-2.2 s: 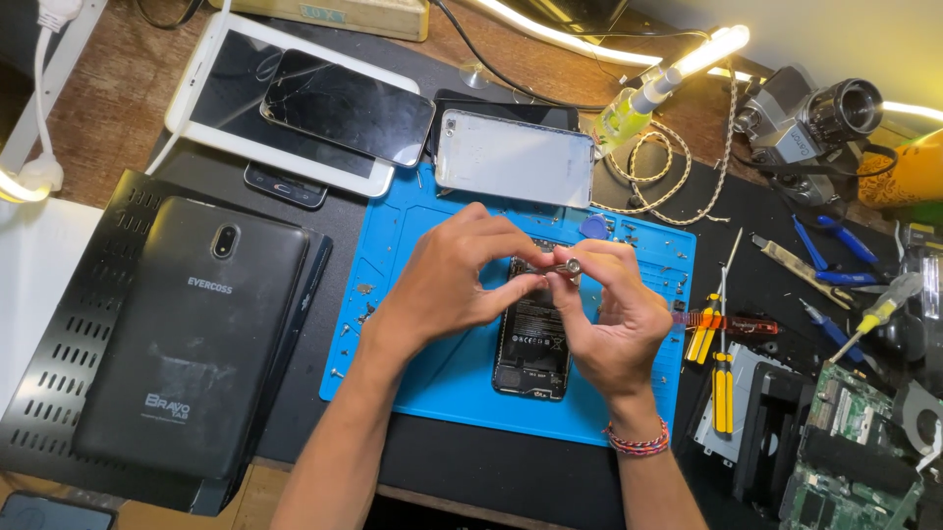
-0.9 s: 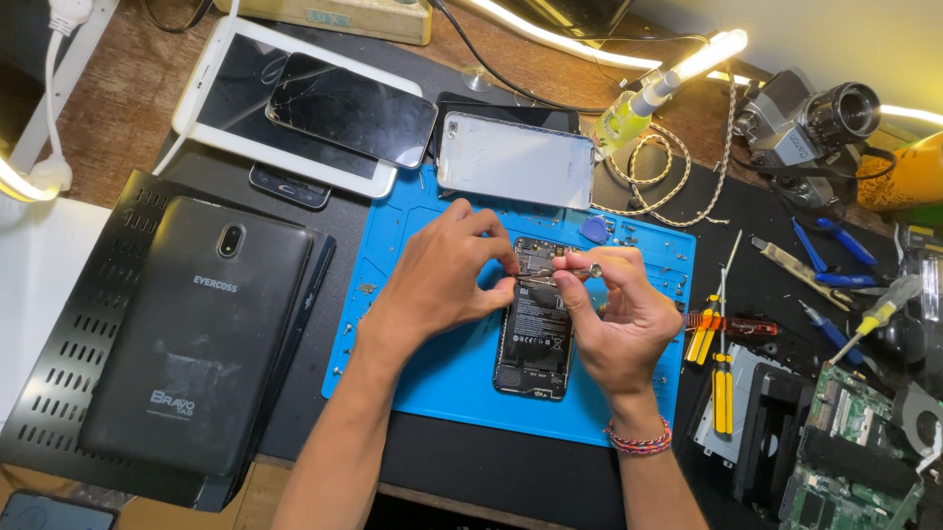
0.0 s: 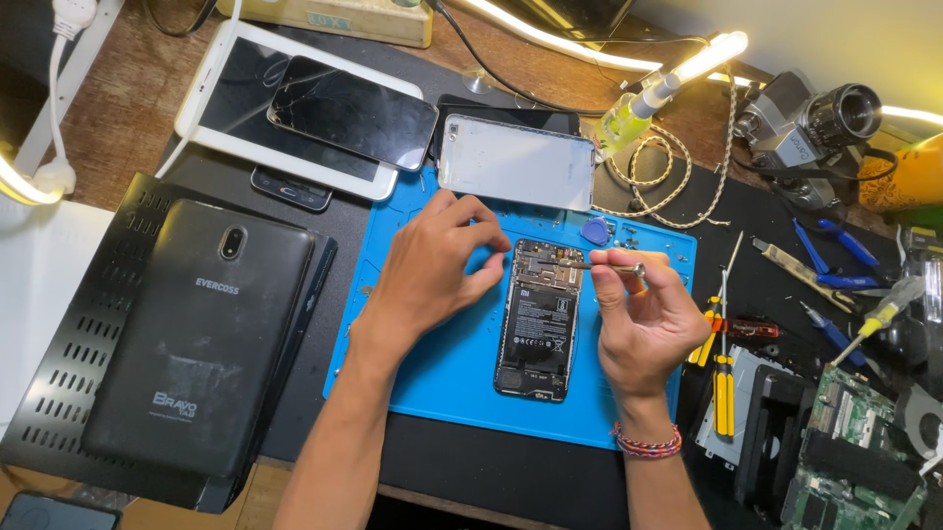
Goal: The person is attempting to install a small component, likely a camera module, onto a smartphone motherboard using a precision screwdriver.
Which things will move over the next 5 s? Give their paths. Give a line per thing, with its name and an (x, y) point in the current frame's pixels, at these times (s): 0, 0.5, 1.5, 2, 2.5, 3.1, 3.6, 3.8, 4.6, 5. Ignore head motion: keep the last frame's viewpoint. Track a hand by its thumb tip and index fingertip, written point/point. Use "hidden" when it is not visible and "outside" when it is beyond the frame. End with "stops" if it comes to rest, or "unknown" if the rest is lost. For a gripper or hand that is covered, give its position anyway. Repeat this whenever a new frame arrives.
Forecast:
silver precision screwdriver: (604, 268) (628, 264) (647, 260) (631, 256) (627, 252) (633, 245) (640, 247) stops
left hand: (498, 253)/(501, 254) (504, 241)/(521, 241) (514, 251)/(544, 246) (523, 255)/(549, 249) (526, 258)/(551, 252) (601, 260)/(610, 243) (613, 256)/(615, 251) (611, 253)/(609, 249) (618, 253)/(620, 246) (607, 251)/(616, 240)
right hand: (591, 265)/(608, 250) (632, 260)/(645, 247) (652, 248)/(668, 240) (629, 248)/(649, 239) (616, 243)/(636, 235) (634, 243)/(633, 228) (627, 243)/(637, 231) (622, 246)/(639, 234) (634, 245)/(646, 226) (641, 244)/(649, 232)

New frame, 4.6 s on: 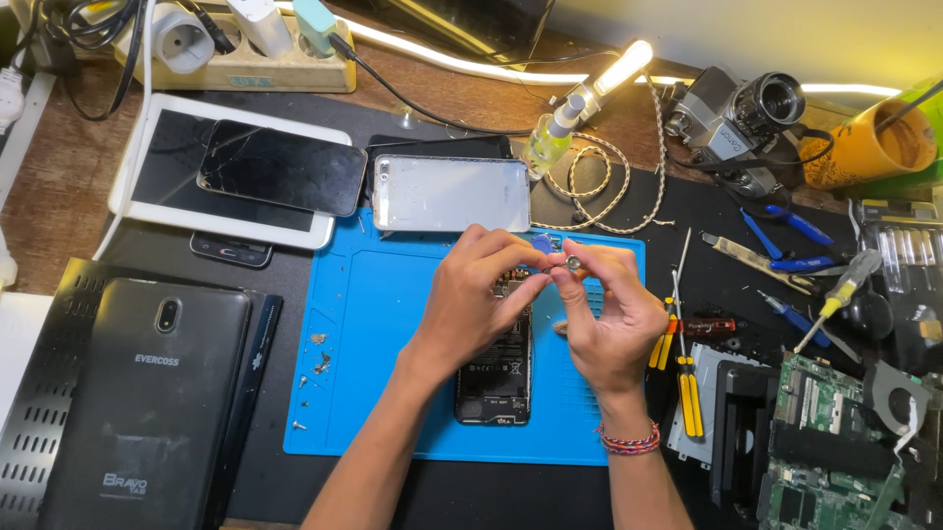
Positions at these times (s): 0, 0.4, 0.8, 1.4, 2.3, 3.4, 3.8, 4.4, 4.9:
silver precision screwdriver: (563, 266) (565, 265) (565, 266) (563, 266) (562, 273) (586, 262) (591, 264) (590, 268) (526, 296)
left hand: (548, 274)/(548, 267) (537, 274)/(542, 262) (544, 272)/(548, 266) (540, 271)/(544, 268) (541, 275)/(539, 270) (518, 277)/(528, 273) (517, 275)/(527, 273) (525, 272)/(520, 273) (441, 299)/(430, 305)
right hand: (557, 266)/(566, 247) (564, 265)/(570, 252) (561, 266)/(567, 255) (558, 266)/(565, 256) (543, 272)/(552, 261) (574, 261)/(585, 251) (579, 259)/(592, 252) (580, 261)/(588, 254) (515, 292)/(526, 283)

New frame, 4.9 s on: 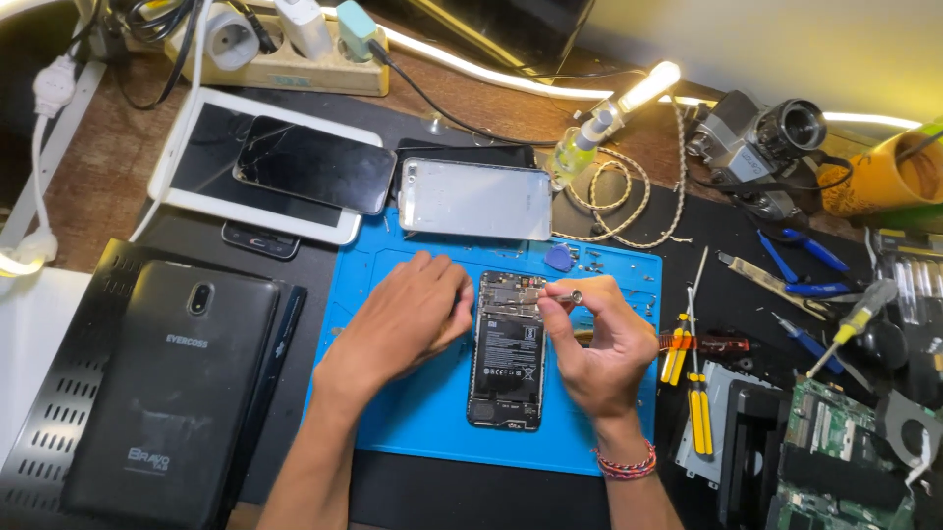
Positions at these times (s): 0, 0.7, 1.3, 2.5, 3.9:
silver precision screwdriver: (548, 300) (546, 293) (527, 289) (496, 256) (499, 259)
left hand: (462, 299)/(450, 305) (451, 287)/(458, 285) (475, 285)/(460, 258) (481, 280)/(480, 252) (496, 267)/(492, 258)
right hand: (537, 295)/(548, 287) (536, 291)/(544, 277) (512, 280)/(517, 272) (485, 248)/(482, 250) (489, 256)/(494, 243)

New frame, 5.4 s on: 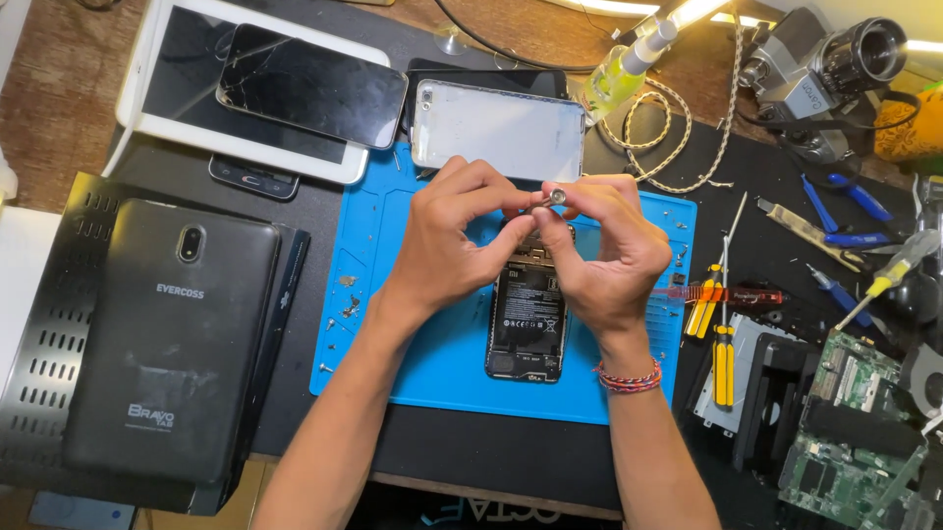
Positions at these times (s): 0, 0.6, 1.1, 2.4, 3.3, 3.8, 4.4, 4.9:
silver precision screwdriver: (547, 202) (555, 197) (555, 192) (575, 200) (606, 203) stops
left hand: (538, 212)/(542, 205) (491, 198)/(520, 180) (454, 222)/(487, 209) (463, 244)/(489, 248) (508, 287)/(516, 235) (501, 286)/(503, 251) (461, 259)/(490, 253) (447, 251)/(499, 249)
right hand: (534, 204)/(546, 191) (549, 193)/(564, 178) (556, 190)/(571, 176) (581, 194)/(594, 177) (617, 188)/(631, 172) stops

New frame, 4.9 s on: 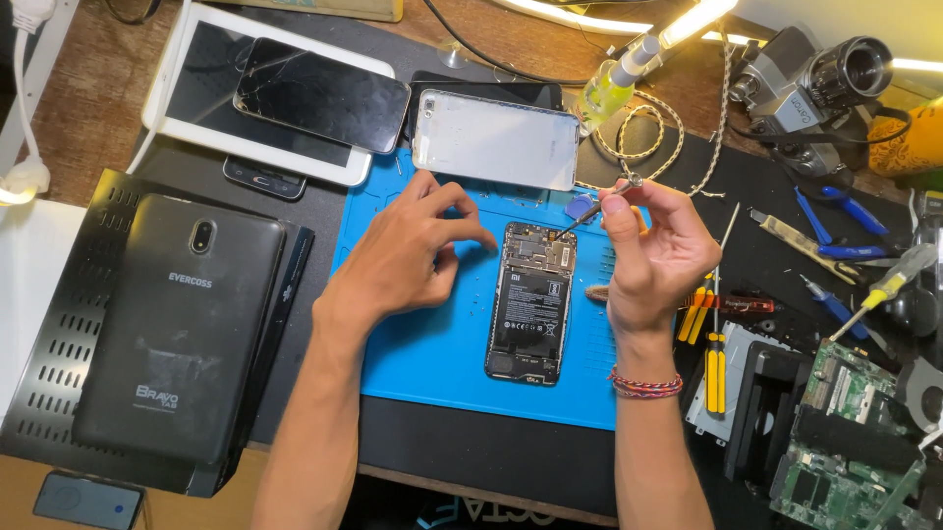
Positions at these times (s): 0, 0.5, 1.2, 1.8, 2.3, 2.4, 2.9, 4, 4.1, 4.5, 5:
left hand: (442, 249)/(492, 248) (469, 242)/(489, 239) (530, 273)/(528, 220) (542, 303)/(537, 228) (545, 305)/(537, 227) (544, 306)/(536, 228) (545, 307)/(541, 230) (495, 263)/(490, 263) (496, 263)/(489, 265) stops
right hand: (609, 191)/(622, 178) (603, 193)/(616, 180) (613, 189)/(627, 178) (615, 189)/(628, 176) (617, 190)/(629, 177) (617, 190)/(629, 177) (616, 190)/(629, 177) (608, 190)/(638, 161) (606, 191)/(635, 159) (599, 194)/(628, 162) (597, 193)/(625, 162)

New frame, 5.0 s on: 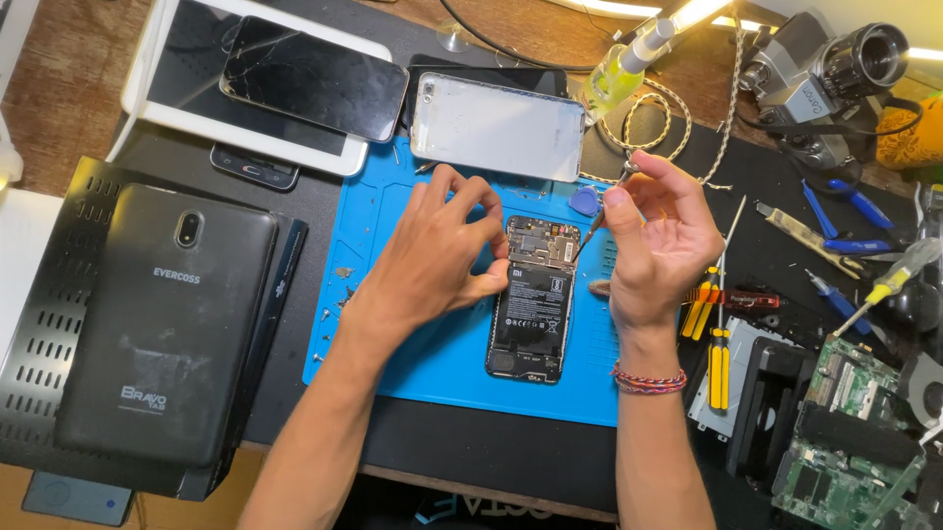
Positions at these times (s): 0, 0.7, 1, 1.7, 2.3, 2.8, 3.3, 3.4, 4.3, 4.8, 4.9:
silver precision screwdriver: (604, 212) (565, 232) (568, 232) (575, 239) (574, 247) (567, 259) (565, 245) (567, 250) (582, 243) stops
left hand: (503, 252)/(485, 257) (506, 254)/(494, 252) (554, 257)/(550, 249) (559, 248)/(550, 253) (556, 250)/(548, 260) (560, 261)/(546, 268) (569, 253)/(550, 251) (568, 257)/(553, 252) stops
right hand: (606, 185)/(635, 153) (564, 209)/(588, 185) (562, 223)/(588, 203) (557, 230)/(576, 226) (553, 238)/(573, 243) (549, 254)/(555, 261) (557, 251)/(574, 246) (550, 259)/(571, 246) (565, 242)/(580, 220) (566, 242)/(572, 225) (558, 240)/(567, 218)

